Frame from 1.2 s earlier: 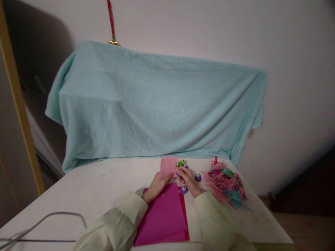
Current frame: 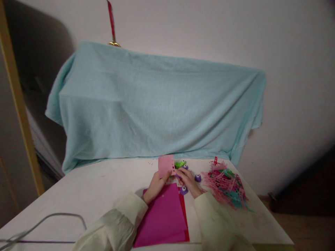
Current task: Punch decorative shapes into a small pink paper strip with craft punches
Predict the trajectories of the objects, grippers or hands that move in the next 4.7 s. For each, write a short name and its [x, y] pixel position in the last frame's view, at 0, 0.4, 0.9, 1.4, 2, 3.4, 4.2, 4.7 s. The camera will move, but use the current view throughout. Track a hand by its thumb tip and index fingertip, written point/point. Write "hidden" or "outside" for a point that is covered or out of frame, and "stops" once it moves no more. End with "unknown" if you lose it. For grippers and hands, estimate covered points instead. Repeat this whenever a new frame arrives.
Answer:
purple craft punch: [179, 177] [179, 176] [180, 177] [180, 177] hidden [177, 170] [178, 171] [181, 169]
right hand: [177, 171]/[177, 175] [177, 171]/[177, 175] [177, 171]/[176, 175] [176, 171]/[176, 176] [175, 173]/[175, 179] [177, 173]/[175, 170] [178, 171]/[176, 171] [180, 170]/[178, 167]

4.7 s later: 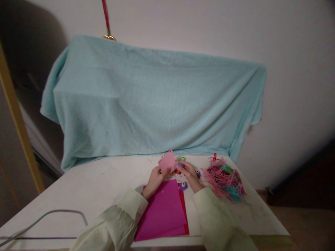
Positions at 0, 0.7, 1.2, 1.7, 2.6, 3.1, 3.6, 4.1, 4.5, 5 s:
purple craft punch: [180, 165] [180, 163] [176, 166] [175, 166] [175, 167] [175, 168] [175, 168] [173, 170] stops
left hand: [170, 167]/[170, 170] [167, 165]/[169, 177] [168, 166]/[170, 177] [168, 166]/[170, 176] [170, 168]/[170, 176] [171, 168]/[170, 178] [170, 169]/[170, 177] [168, 166]/[167, 175] stops
right hand: [179, 167]/[178, 163] [179, 165]/[180, 160] [176, 169]/[175, 165] [176, 169]/[176, 165] [176, 169]/[175, 167] [176, 170]/[175, 168] stops

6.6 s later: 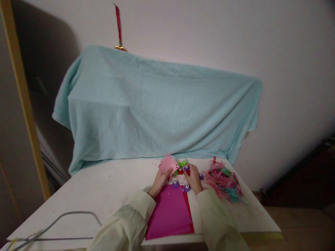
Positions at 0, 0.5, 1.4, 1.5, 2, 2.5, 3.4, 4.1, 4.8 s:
small pink paper with punched edges: [168, 165] [169, 166] [169, 165] [169, 165] [171, 166] [172, 167] [173, 168] [174, 169] [175, 171]
purple craft punch: [187, 169] [186, 168] [183, 168] [182, 169] [180, 171] stops
left hand: [171, 169]/[172, 175] [172, 169]/[173, 172] [172, 168]/[173, 169] [173, 168]/[174, 172] [174, 170]/[174, 176] [174, 170]/[174, 176] [174, 171]/[174, 175] [175, 171]/[176, 178] [175, 173]/[179, 175]
right hand: [186, 170]/[187, 164] [186, 170]/[185, 165] [182, 171]/[182, 165] [180, 173]/[180, 167] [178, 175]/[180, 169] [178, 176]/[179, 169] [178, 177]/[179, 170] [178, 175]/[178, 170] [179, 174]/[178, 171]

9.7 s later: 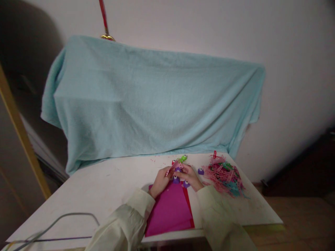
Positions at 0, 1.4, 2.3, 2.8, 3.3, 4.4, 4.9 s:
right hand: [176, 174]/[175, 168] [176, 174]/[175, 168] [177, 171]/[177, 169] [178, 171]/[177, 169] [178, 171]/[177, 170] [177, 171]/[176, 168] [181, 168]/[178, 167]

